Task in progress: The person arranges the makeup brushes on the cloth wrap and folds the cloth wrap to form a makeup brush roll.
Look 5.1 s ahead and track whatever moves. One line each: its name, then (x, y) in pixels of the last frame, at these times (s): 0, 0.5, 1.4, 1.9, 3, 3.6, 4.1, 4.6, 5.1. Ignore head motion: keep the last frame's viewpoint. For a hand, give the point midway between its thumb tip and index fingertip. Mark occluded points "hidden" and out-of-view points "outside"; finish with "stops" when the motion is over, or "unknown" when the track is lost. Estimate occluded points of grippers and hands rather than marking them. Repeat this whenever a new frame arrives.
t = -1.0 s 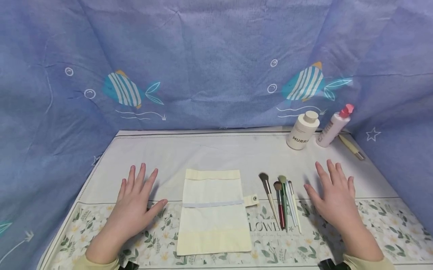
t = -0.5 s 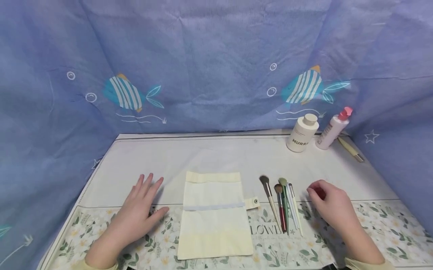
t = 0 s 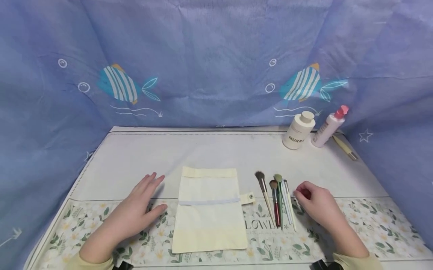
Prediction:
thin cream brush with dark tip: (290, 205) (290, 205) (290, 205) (290, 205) (296, 204) (296, 199) (289, 193) (284, 188) (279, 184)
left hand: (165, 193) (167, 195) (173, 205) (177, 197) (183, 197) (183, 193) stops
right hand: (298, 195) (293, 198) (293, 198) (294, 196) (294, 196) (295, 190) (288, 182) (284, 176) (277, 171)

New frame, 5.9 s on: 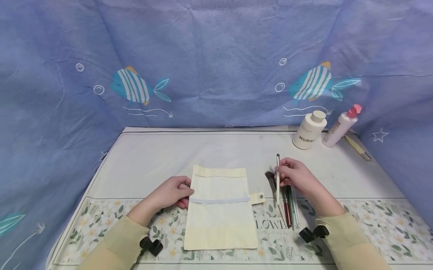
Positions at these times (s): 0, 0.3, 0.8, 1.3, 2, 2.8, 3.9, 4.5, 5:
thin cream brush with dark tip: (278, 180) (274, 179) (270, 177) (266, 178) (259, 178) (252, 176) (247, 177) (246, 179) (246, 182)
right hand: (278, 169) (273, 168) (268, 163) (263, 164) (256, 163) (251, 162) (248, 164) (245, 166) (246, 168)

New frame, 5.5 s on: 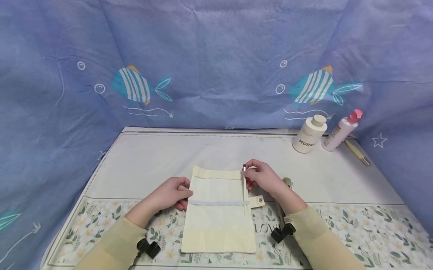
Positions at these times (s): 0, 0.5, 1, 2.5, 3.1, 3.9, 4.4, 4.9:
thin cream brush with dark tip: (245, 190) (245, 191) (244, 194) (244, 203) stops
right hand: (244, 173) (245, 174) (243, 175) (242, 182) (242, 184) (243, 181) (247, 176) (251, 172)

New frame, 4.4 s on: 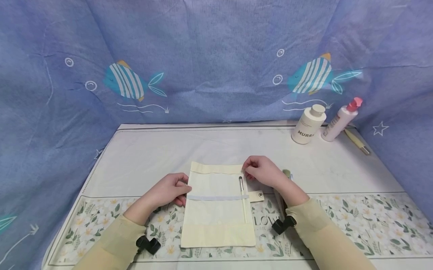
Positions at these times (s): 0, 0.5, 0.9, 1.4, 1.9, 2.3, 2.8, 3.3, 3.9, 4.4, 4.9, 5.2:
thin pale brush with blue tip: hidden hidden hidden (295, 200) (295, 200) (295, 200) (295, 200) (295, 200) (294, 196) (298, 194) (287, 186) (278, 181)
right hand: (245, 170) (249, 166) (256, 163) (272, 162) (282, 166) (293, 167) (295, 181) (294, 181) (293, 181) (291, 177) (284, 167) (276, 164)

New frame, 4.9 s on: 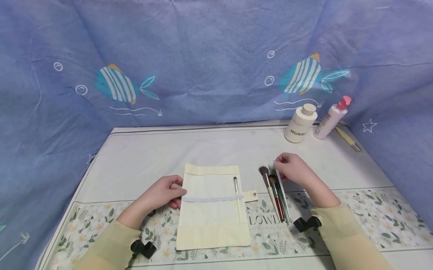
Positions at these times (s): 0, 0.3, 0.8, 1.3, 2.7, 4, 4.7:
thin pale brush with blue tip: (281, 184) (272, 181) (253, 177) (240, 176) (232, 188) (232, 198) (232, 199)
right hand: (277, 166) (270, 164) (252, 158) (242, 157) (232, 168) (232, 176) (232, 181)

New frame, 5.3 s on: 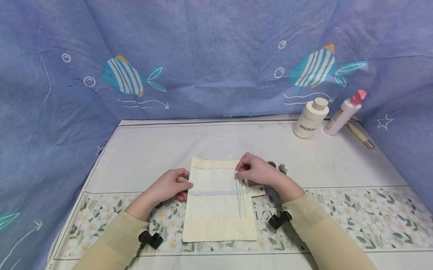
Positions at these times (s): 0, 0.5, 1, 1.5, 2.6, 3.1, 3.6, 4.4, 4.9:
thin white brush with blue tip: hidden hidden (291, 197) (291, 197) (289, 194) (294, 190) (291, 185) (280, 180) (272, 179)
right hand: (237, 175) (247, 158) (270, 163) (287, 171) (290, 179) (290, 177) (288, 169) (279, 166) (273, 167)

